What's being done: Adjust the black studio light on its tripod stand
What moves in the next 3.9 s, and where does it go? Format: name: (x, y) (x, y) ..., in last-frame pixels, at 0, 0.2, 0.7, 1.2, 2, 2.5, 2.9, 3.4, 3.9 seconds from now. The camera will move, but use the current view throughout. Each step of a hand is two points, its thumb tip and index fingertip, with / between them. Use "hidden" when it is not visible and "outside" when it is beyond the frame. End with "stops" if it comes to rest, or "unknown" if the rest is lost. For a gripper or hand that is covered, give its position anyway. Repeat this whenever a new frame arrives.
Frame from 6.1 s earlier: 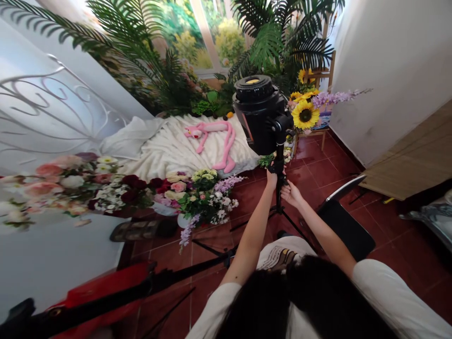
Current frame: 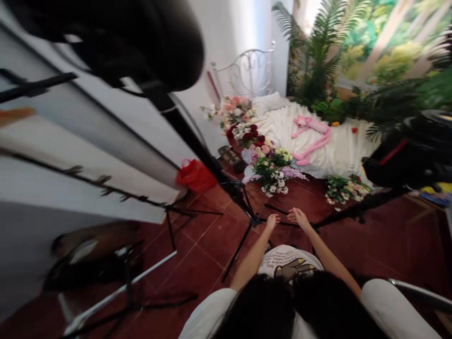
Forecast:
black LED studio light on tripod stand: (410, 155) (410, 155) (404, 151) (402, 151) (408, 151) (444, 136) outside outside outside
left hand: (276, 206)/(278, 215) (310, 197)/(312, 204) unknown
right hand: (291, 205)/(290, 212) (319, 210)/(314, 215) (364, 218)/(363, 230) (360, 216)/(364, 231) (360, 203)/(371, 202) (363, 192)/(368, 195) (395, 170)/(397, 173) (379, 193)/(394, 196) (362, 214)/(362, 228)

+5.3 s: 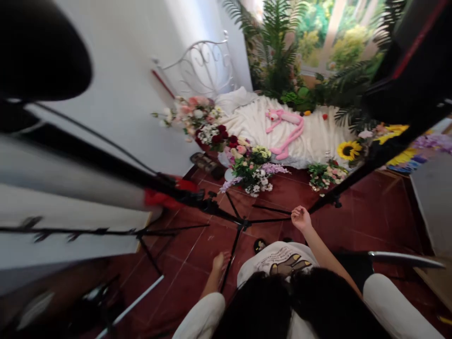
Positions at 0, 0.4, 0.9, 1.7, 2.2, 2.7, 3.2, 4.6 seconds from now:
black studio light with round reflector on tripod stand: (39, 61) (39, 61) (19, 21) (24, 20) (28, 18) (81, 46) (72, 44) (63, 67)
left hand: (224, 245)/(229, 252) (192, 212)/(202, 209) (185, 204)/(207, 200) (184, 206)/(204, 202) unknown
right hand: (297, 208)/(302, 210) (261, 205)/(267, 206) (198, 193)/(213, 195) (210, 198)/(210, 191) (184, 211)/(192, 206) (139, 200)/(158, 198) (212, 199)/(205, 193) (258, 207)/(262, 206)

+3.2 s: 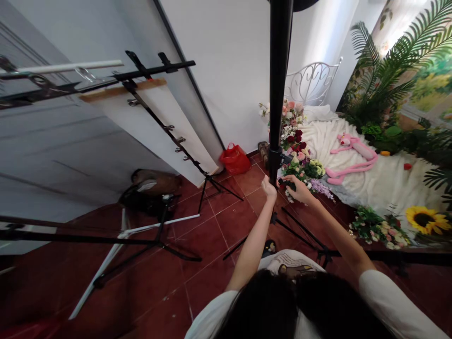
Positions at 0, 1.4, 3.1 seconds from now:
black LED studio light on tripod stand: (403, 256) (403, 256) outside
black studio light with round reflector on tripod stand: (279, 61) (261, 70) (261, 70)
right hand: (284, 186)/(282, 179) (306, 215)/(307, 216) (394, 264)/(397, 282)

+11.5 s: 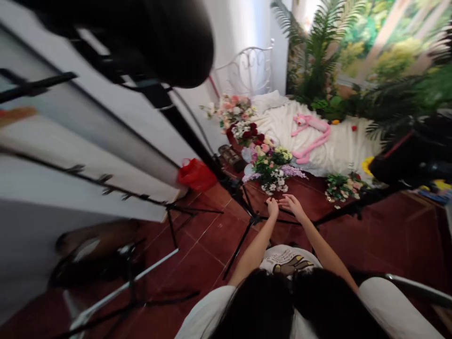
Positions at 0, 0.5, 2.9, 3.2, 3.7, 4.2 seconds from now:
black LED studio light on tripod stand: (413, 155) (415, 153) (425, 142) outside outside outside
left hand: (277, 196)/(277, 196) (355, 193)/(359, 198) (358, 194)/(361, 200) (361, 191)/(363, 206) unknown
right hand: (284, 196)/(283, 197) (349, 221)/(348, 218) (361, 191)/(374, 188) (387, 171)/(401, 165) (366, 211)/(378, 209) (361, 212)/(359, 221)

